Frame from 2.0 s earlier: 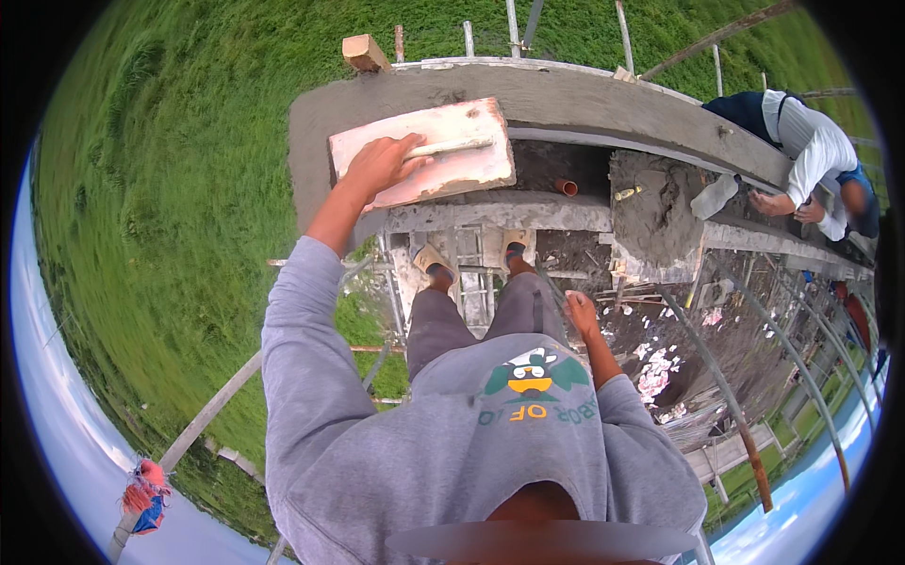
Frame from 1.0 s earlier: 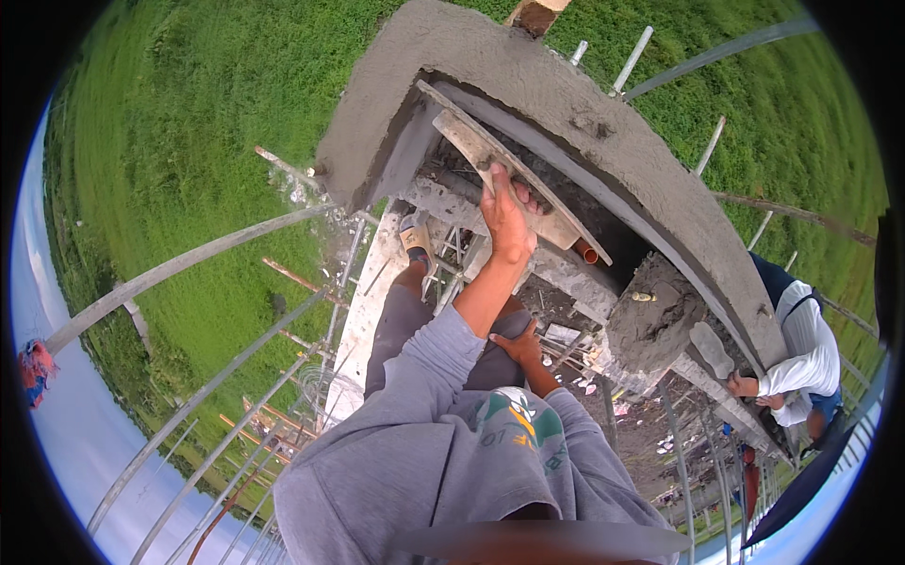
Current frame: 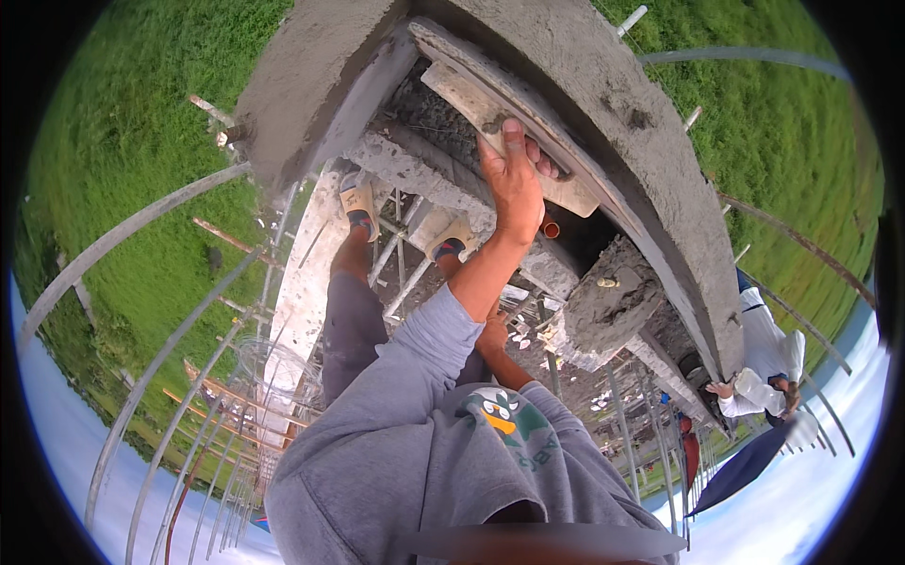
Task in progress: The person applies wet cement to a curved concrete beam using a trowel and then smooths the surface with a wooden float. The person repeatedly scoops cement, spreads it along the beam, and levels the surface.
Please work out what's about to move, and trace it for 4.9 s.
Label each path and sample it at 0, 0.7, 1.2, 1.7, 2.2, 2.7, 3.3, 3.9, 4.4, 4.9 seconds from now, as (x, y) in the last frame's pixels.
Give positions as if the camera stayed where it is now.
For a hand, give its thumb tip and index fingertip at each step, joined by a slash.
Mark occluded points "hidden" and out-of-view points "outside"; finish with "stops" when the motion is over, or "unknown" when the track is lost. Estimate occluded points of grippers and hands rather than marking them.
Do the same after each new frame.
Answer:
pinkish wooden plastering float with handle: (512, 124) (527, 114) (605, 184) (591, 179) (548, 224) (537, 131) (438, 206) (351, 127) (334, 113) (343, 155)
left hand: (514, 122)/(520, 127) (514, 112)/(523, 108) (594, 185)/(583, 173) (593, 179)/(579, 157) (542, 215)/(540, 208) (534, 123)/(537, 123) (442, 258)/(428, 217) (346, 300)/(338, 273) (344, 294)/(341, 267) (342, 289)/(337, 262)
right hand: (460, 320)/(499, 295) (465, 319)/(501, 293) (460, 322)/(485, 308) (457, 317)/(479, 300) (442, 316)/(479, 297) (444, 316)/(493, 294) (432, 236)/(440, 228) (374, 132)/(361, 137) (357, 113)/(344, 123) (364, 146)/(354, 158)

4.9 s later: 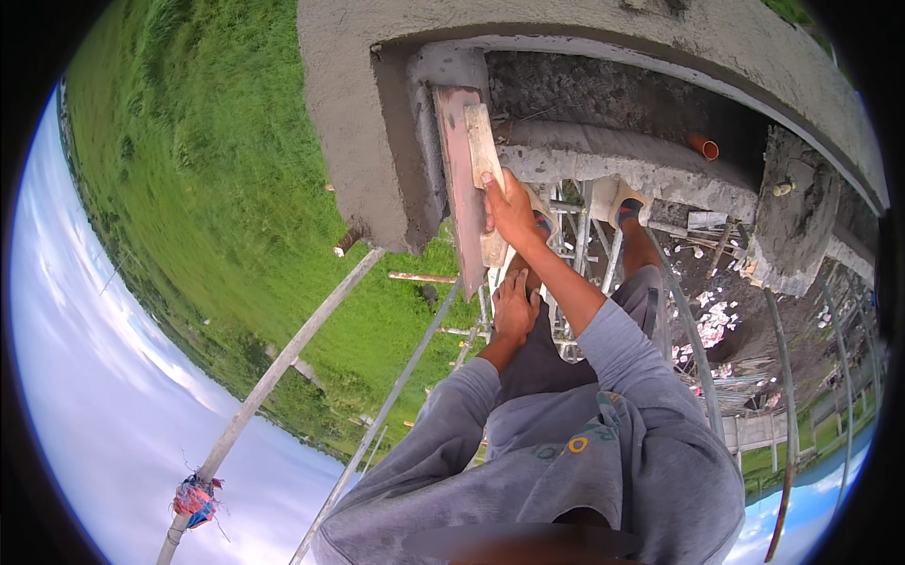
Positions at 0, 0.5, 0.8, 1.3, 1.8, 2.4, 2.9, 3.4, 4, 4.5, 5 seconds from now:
pinkish wooden plastering float with handle: (468, 186) (416, 168) (441, 159) (413, 167) (409, 167) (431, 169) (416, 203) (447, 171) (472, 96) outside (576, 187)
left hand: (536, 294)/(524, 271) (539, 300)/(529, 280) (537, 294)/(525, 272) (535, 296)/(525, 277) (537, 297)/(529, 280) (534, 302)/(524, 282) (539, 299)/(530, 278) (536, 298)/(526, 280) (550, 286)/(542, 271) stops
right hand: (481, 171)/(481, 183) (438, 156)/(442, 169) (454, 146)/(458, 159) (437, 155)/(444, 162) (441, 163)/(446, 168) (445, 161)/(450, 172) (441, 182)/(446, 188) (464, 167)/(465, 175) (477, 96)/(504, 72) outside (587, 173)/(575, 160)

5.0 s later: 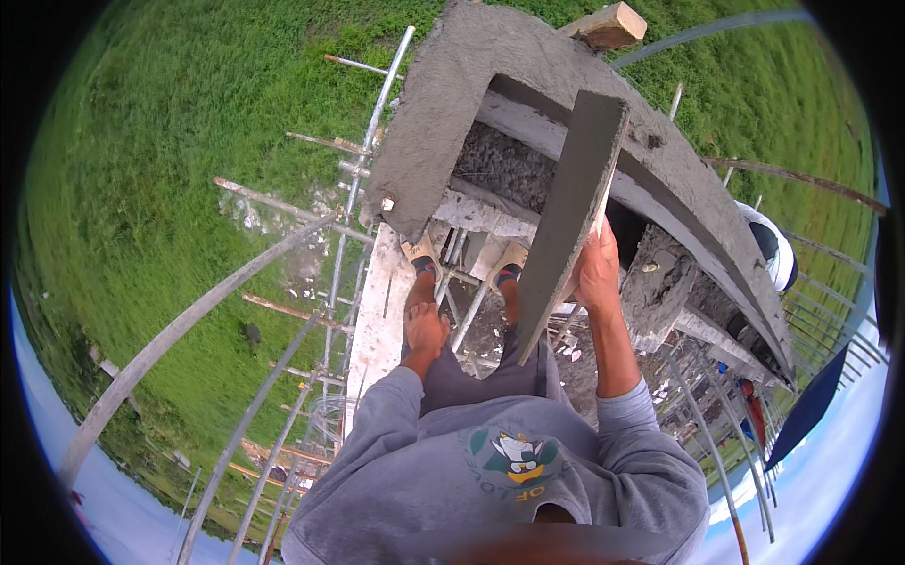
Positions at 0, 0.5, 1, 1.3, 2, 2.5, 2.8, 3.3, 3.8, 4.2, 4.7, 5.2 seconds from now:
pinkish wooden plastering float with handle: (573, 219) (460, 196) (451, 188) (454, 196) (517, 232) (507, 125) (503, 35) (551, 235) (525, 227) (559, 150) (559, 138) (541, 165)
left hand: (444, 317)/(435, 309) (441, 319)/(433, 311) (439, 320)/(431, 309) (439, 321)/(431, 312) (438, 320)/(430, 309) (443, 318)/(433, 308) (445, 317)/(434, 309) (502, 316)/(499, 299) (521, 215)/(519, 214) (546, 144)/(546, 145) (550, 125)/(530, 125) (520, 149)/(517, 152)
right hand: (590, 211)/(571, 204) (477, 179)/(464, 188) (469, 169)/(456, 179) (470, 180)/(457, 188) (533, 245)/(535, 243) (501, 123)/(521, 114) outside (552, 263)/(569, 251) (522, 335)/(526, 310) (519, 340)/(559, 305) stops

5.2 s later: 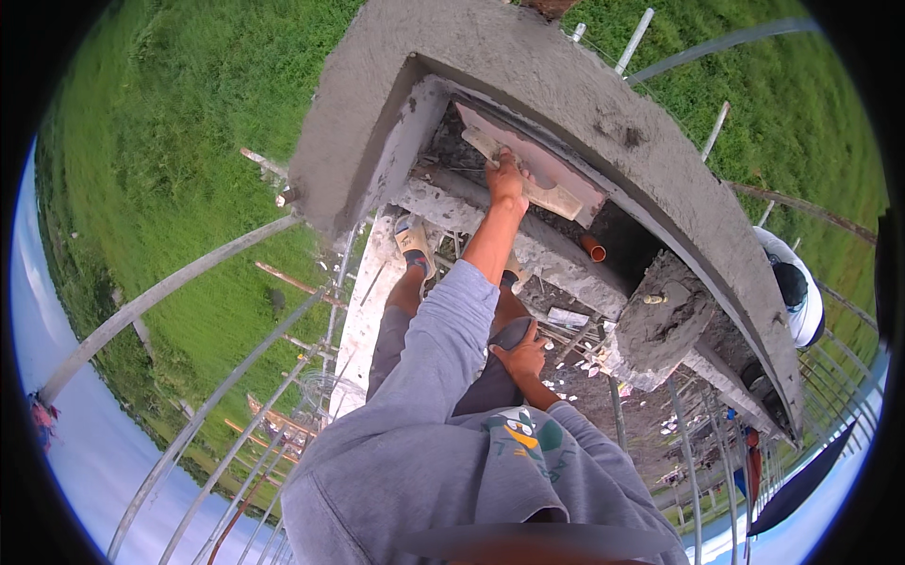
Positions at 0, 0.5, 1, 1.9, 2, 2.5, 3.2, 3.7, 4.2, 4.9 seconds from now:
pinkish wooden plastering float with handle: (527, 165) (496, 238) (442, 253) (351, 102) (345, 102) (357, 105) (364, 105) (412, 289) (368, 53) (257, 31)
left hand: (503, 146)/(503, 149) (497, 252)/(490, 241) (455, 317)/(451, 274) (384, 122)/(372, 115) (381, 117)/(369, 113) (387, 120)/(377, 120) (392, 127)/(384, 125) (390, 304)/(381, 278) (354, 39)/(351, 36) (215, 27)/(231, 12)
right hand: (493, 351)/(540, 319) (503, 338)/(524, 322) (464, 258)/(460, 262) (468, 333)/(503, 319) (469, 333)/(502, 319) (470, 333)/(502, 319) (470, 330)/(501, 317) (475, 327)/(505, 314) (481, 328)/(510, 316) (484, 332)/(518, 318)

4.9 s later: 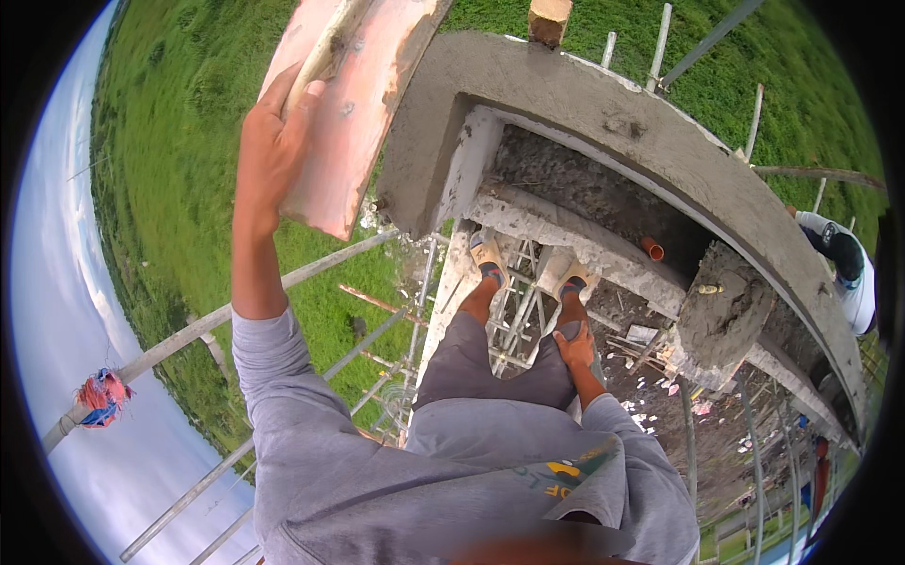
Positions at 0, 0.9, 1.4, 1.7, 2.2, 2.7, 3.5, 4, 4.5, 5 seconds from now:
pinkish wooden plastering float with handle: (346, 88) (408, 131) (457, 155) (526, 263) (535, 268) (562, 229) (568, 150) (602, 229) (450, 239) (493, 206)
left hand: (317, 86)/(323, 74) (448, 144)/(435, 143) (485, 174)/(479, 173) (542, 268)/(539, 258) (528, 288)/(520, 260) (566, 238)/(558, 212) (552, 152)/(568, 150) (593, 229)/(598, 232) (483, 257)/(466, 229) (494, 225)/(483, 197)
right hand: (554, 333)/(586, 319) (548, 328)/(577, 317) (550, 328)/(577, 317) (554, 329)/(584, 317) (567, 361)/(594, 350) (578, 365)/(598, 353) (570, 337)/(614, 316) (571, 337)/(610, 317) (553, 340)/(594, 323) (554, 341)/(592, 325)

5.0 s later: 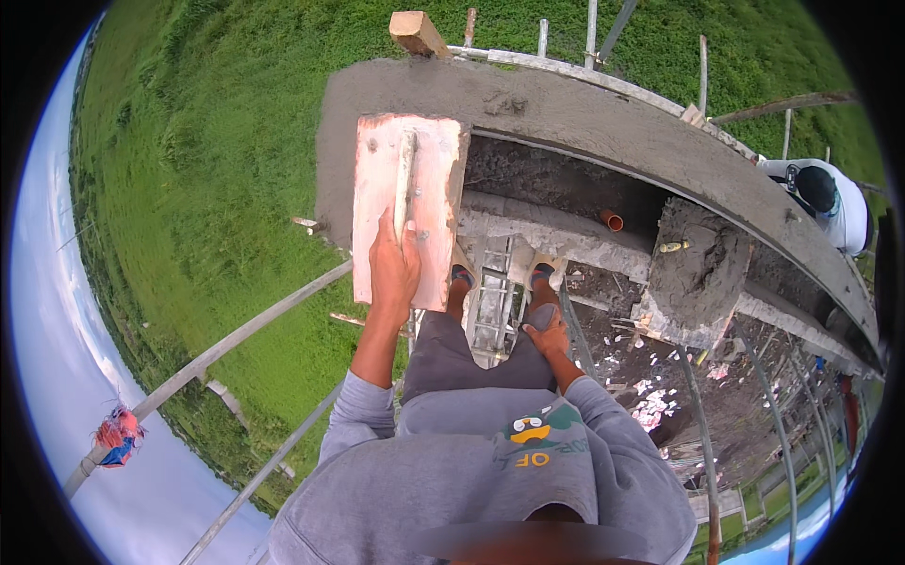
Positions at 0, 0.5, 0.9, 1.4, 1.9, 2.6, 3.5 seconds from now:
pinkish wooden plastering float with handle: (406, 209) (411, 158) (421, 197) (515, 220) (415, 224) (414, 152) (601, 232)
left hand: (408, 226)/(397, 204) (410, 153)/(407, 138) (419, 201)/(413, 185) (524, 234)/(517, 209) (411, 230)/(400, 209) (407, 154)/(402, 147) (605, 249)/(600, 219)
right hand: (524, 328)/(561, 307) (532, 338)/(558, 323) (532, 335)/(557, 325) (544, 335)/(563, 327) (552, 324)/(568, 319) (550, 322)/(560, 318) (552, 323)/(555, 320)

